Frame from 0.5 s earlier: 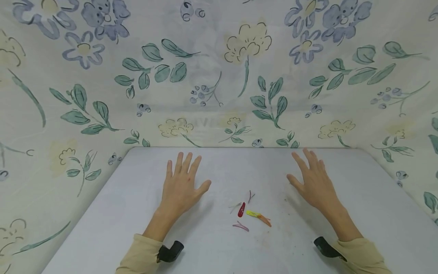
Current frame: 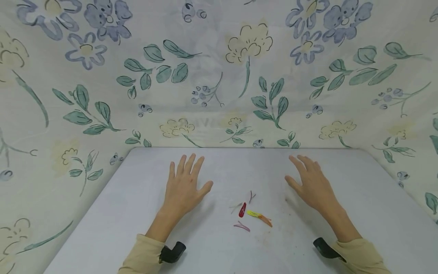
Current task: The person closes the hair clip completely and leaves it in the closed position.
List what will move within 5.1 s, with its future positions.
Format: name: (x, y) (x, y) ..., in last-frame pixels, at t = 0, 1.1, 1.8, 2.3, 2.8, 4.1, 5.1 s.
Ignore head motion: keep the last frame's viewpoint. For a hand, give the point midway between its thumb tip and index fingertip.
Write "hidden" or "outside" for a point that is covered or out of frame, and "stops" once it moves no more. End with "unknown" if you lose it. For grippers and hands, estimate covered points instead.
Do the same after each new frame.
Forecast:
left hand: (196, 169) (199, 172) (203, 174) (206, 176) (210, 180) (224, 195) (222, 204)
right hand: (277, 167) (263, 175) (258, 177) (258, 176) (252, 180) (234, 192) (228, 203)

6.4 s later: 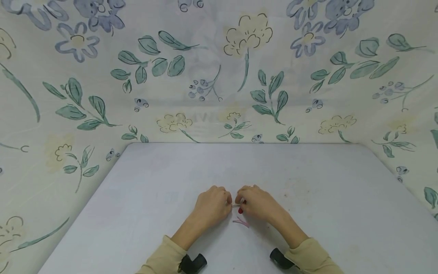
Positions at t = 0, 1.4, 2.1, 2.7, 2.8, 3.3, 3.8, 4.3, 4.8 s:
cream white snap hair clip: (235, 205) (235, 195) (240, 191) (242, 195) (241, 193) (239, 191) stops
left hand: (218, 203) (221, 192) (224, 189) (226, 192) (224, 191) (223, 188) stops
right hand: (229, 203) (229, 193) (231, 191) (236, 192) (235, 192) (232, 192) (230, 186) stops

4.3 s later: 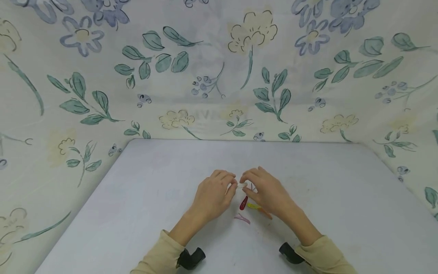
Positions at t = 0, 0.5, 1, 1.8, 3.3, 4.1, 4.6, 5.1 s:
cream white snap hair clip: (241, 187) (240, 186) (238, 179) (236, 179) (234, 181) (235, 182) stops
right hand: (231, 187) (231, 186) (230, 179) (228, 178) (228, 180) (228, 178) (228, 180) (234, 182)

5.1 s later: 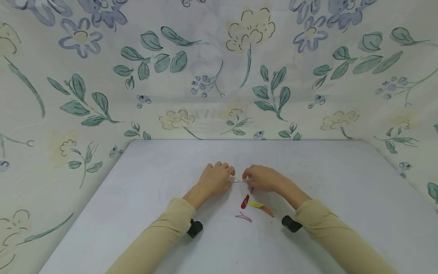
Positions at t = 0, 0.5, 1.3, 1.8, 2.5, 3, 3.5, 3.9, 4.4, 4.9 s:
dark red snap hair clip: (252, 191) (252, 191) (252, 191) (254, 187) (252, 185) (251, 182) (250, 169) (249, 167) (246, 173) (245, 176)
left hand: (221, 178) (234, 181) (238, 189) (239, 188) (237, 184) (233, 179) (232, 169) (232, 167) (229, 173) (228, 176)
right hand: (234, 181) (239, 183) (244, 183) (244, 185) (244, 184) (242, 182) (241, 170) (242, 167) (240, 174) (239, 177)

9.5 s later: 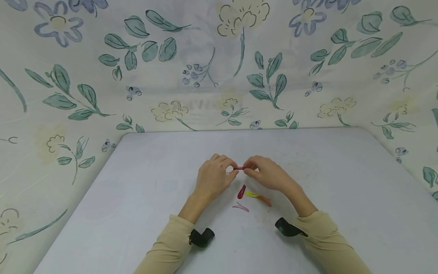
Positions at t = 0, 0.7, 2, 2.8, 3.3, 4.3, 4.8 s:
dark red snap hair clip: (240, 168) (241, 166) (249, 167) (249, 171) stops
left hand: (225, 169) (226, 168) (235, 168) (234, 171) (233, 170) (231, 169) (227, 171)
right hand: (232, 171) (233, 167) (242, 168) (243, 170) (243, 171) (241, 172) (239, 173)

